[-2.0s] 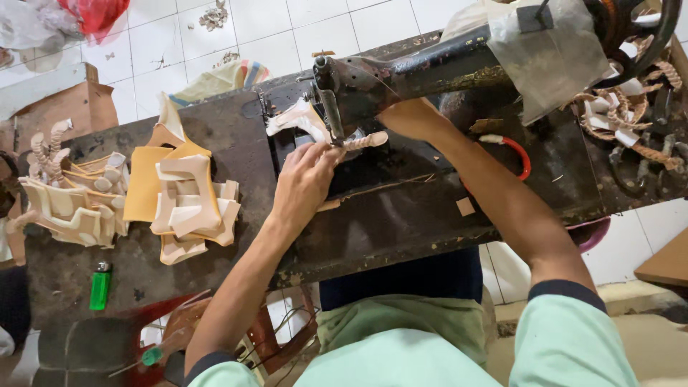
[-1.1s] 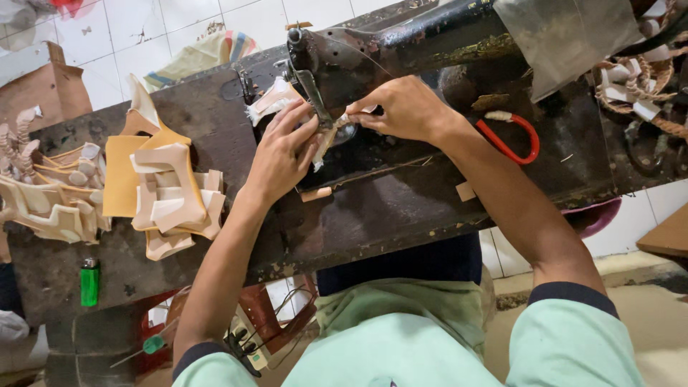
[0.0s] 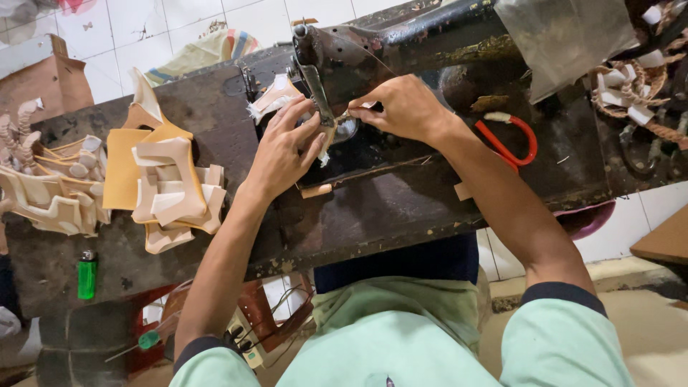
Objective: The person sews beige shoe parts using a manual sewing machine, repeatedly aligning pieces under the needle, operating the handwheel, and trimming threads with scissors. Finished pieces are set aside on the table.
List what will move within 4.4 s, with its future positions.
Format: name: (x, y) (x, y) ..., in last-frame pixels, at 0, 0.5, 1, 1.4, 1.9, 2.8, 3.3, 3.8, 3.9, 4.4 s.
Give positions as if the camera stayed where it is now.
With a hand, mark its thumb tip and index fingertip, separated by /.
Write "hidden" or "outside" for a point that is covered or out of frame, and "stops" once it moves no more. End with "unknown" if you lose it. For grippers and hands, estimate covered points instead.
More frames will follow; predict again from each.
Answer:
beige shoe upper with braided strap: (298, 108) (322, 143) (326, 144) (329, 139) (322, 133) (308, 123) (283, 106) (278, 95) stops
beige U-shaped shoe upper: (183, 181) (183, 181) (183, 181) (183, 181) (183, 181) (183, 181) (183, 181) (183, 181) (183, 181) (159, 174)
black spoked sewing machine handwheel: (654, 16) (654, 16) (654, 16) (654, 16) (654, 16) (654, 16) (669, 5) outside outside outside
left hand: (321, 139)/(321, 117) (339, 152)/(308, 124) (351, 150)/(325, 137) (352, 144)/(323, 133) (336, 146)/(314, 126) (323, 142)/(312, 118) (321, 135)/(309, 111) (306, 143)/(292, 116) (275, 159)/(259, 144) (194, 181)/(171, 169)
right hand: (355, 117)/(354, 106) (342, 61)/(331, 11) (366, 93)/(378, 98) (364, 95)/(374, 101) (365, 96)/(383, 102) (367, 159)/(361, 144) (586, 21)/outside (565, 4)/outside (509, 61)/(528, 25) (364, 186)/(362, 152)

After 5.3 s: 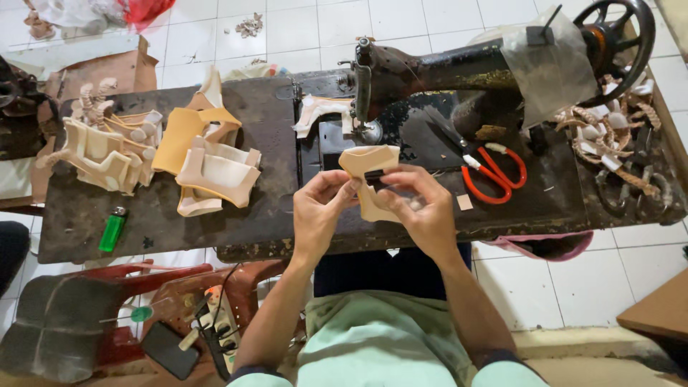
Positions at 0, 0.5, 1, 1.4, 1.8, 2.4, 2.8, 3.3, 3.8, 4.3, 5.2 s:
beige U-shaped shoe upper: (365, 181) (338, 170) (296, 148) (366, 189) (366, 187) (374, 174) (375, 180) (372, 184) (384, 180) (387, 175) (385, 165)
left hand: (351, 183)/(352, 176) (327, 170)/(327, 165) (286, 153)/(285, 148) (350, 196)/(352, 187) (358, 194)/(353, 185) (362, 183)/(360, 171) (368, 180)/(363, 166) (352, 171)/(359, 167) (354, 184)/(358, 173) (359, 179)/(357, 171) (356, 166)/(354, 158)
right hand: (392, 191)/(397, 180) (393, 211)/(400, 173) (370, 308)/(362, 279) (368, 205)/(367, 192) (373, 200)/(370, 189) (372, 186)/(370, 178) (380, 172)/(375, 163) (380, 162)/(388, 158) (366, 156)/(374, 141) (383, 133)/(398, 133) (391, 128)/(392, 112)

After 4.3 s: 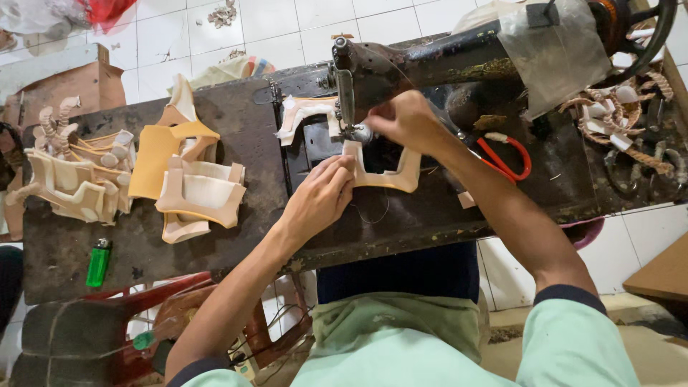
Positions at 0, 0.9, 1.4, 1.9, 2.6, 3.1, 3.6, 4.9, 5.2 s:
beige shoe upper with braided strap: (306, 108) (306, 108) (306, 108) (306, 108) (324, 71) (331, 66) (292, 38) (65, 192) (65, 192)
beige U-shaped shoe upper: (382, 178) (378, 167) (380, 158) (377, 152) (367, 145) (367, 145) (367, 145) (375, 147) (374, 136)
red-handled scissors: (477, 147) (477, 147) (477, 147) (477, 147) (417, 139) (411, 131) (411, 122) (469, 143) (478, 142)
black spoked sewing machine handwheel: (634, 28) (634, 28) (645, 39) (634, 30) (621, 19) stops
left hand: (351, 184)/(349, 176) (347, 169)/(344, 162) (345, 164)/(343, 157) (335, 148)/(333, 141) (340, 85)/(335, 60) (348, 71)/(336, 54) (284, 32)/(276, 27) (349, 164)/(349, 150) (355, 149)/(356, 132)
right hand: (373, 128)/(390, 127) (382, 125)/(381, 106) (620, 33)/(631, 16) unknown

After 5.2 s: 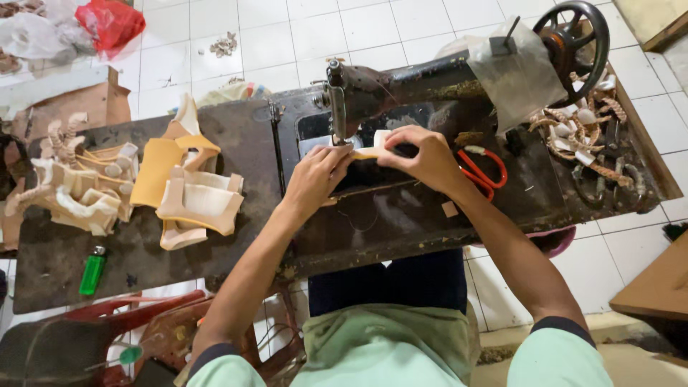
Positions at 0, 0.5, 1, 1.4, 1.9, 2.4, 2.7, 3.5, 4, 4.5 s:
beige U-shaped shoe upper: (365, 154) (362, 140) (362, 135) (367, 141) (369, 141) (372, 145) (372, 149) (366, 169) (367, 168) (360, 174)
left hand: (348, 165)/(349, 149) (344, 162)/(345, 143) (344, 161)/(345, 144) (347, 163)/(348, 142) (355, 153)/(354, 139) (362, 156)/(362, 141) (361, 162)/(361, 151) (363, 185)/(364, 163) (360, 184)/(362, 162) (348, 185)/(354, 166)
right hand: (380, 161)/(391, 141) (367, 149)/(376, 126) (366, 146)/(382, 119) (356, 157)/(357, 144) (362, 152)/(364, 141) (366, 157)/(369, 149) (368, 158)/(370, 150) (371, 131)/(372, 133) (369, 134)/(364, 129) (367, 137)/(365, 140)

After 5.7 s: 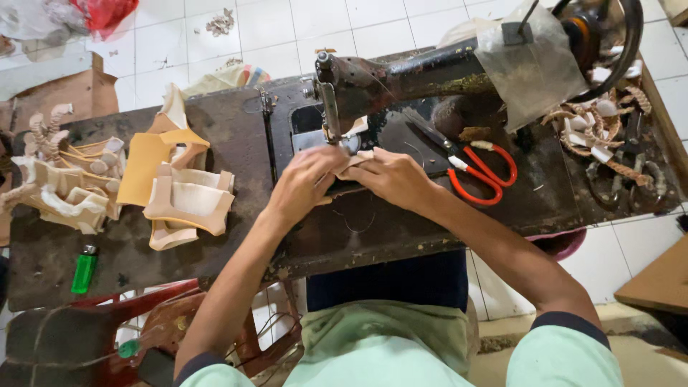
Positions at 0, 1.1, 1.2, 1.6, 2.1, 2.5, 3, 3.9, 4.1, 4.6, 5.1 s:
beige U-shaped shoe upper: (353, 148) (345, 156) (345, 157) (342, 159) (343, 157) (345, 158) (342, 158) (345, 160) (344, 161) (344, 161) (346, 156)
pink plastic basket: (559, 243) (559, 243) (559, 243) (533, 247) (557, 246) stops
left hand: (336, 172)/(339, 157) (344, 182)/(343, 173) (343, 182)/(341, 173) (341, 182)/(340, 174) (343, 181)/(340, 173) (344, 181)/(342, 172) (343, 180)/(341, 171) (339, 176)/(340, 165) (340, 182)/(342, 169) (338, 191)/(353, 171) (332, 182)/(351, 162)
right hand: (362, 181)/(345, 172) (495, 190)/(492, 194) (618, 196)/(597, 214) (584, 226)/(547, 231) (621, 247)/(615, 268) (598, 229)/(591, 244) (558, 249)/(556, 251) (371, 179)/(372, 171) (381, 183)/(375, 173) (385, 187)/(381, 176) (386, 189)/(373, 173)

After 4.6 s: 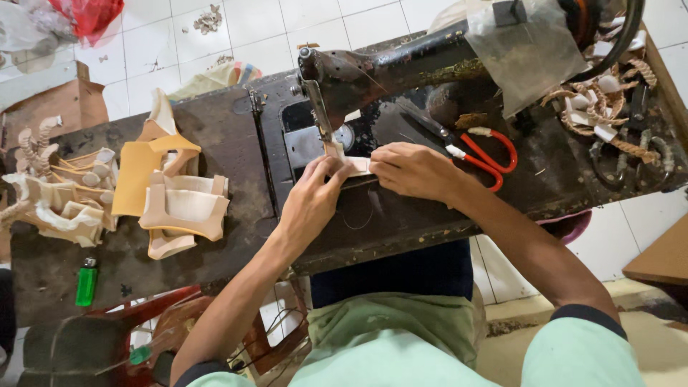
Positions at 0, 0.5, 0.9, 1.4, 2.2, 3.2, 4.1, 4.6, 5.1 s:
beige U-shaped shoe upper: (338, 157) (340, 152) (339, 149) (335, 146) (325, 142) (316, 154) (286, 124) (284, 124) (300, 142)
left hand: (334, 188)/(348, 167) (327, 179)/(345, 158) (328, 174)/(341, 153) (335, 169)/(334, 155) (322, 149)/(317, 126) (339, 165)/(327, 160) (323, 146)/(309, 133) (283, 120)/(262, 106) (279, 143)/(242, 116)
right hand: (382, 181)/(377, 170) (382, 183)/(368, 167) (377, 169)/(368, 161) (349, 112)/(355, 119) (347, 120)/(341, 117) (349, 124)/(364, 135) unknown

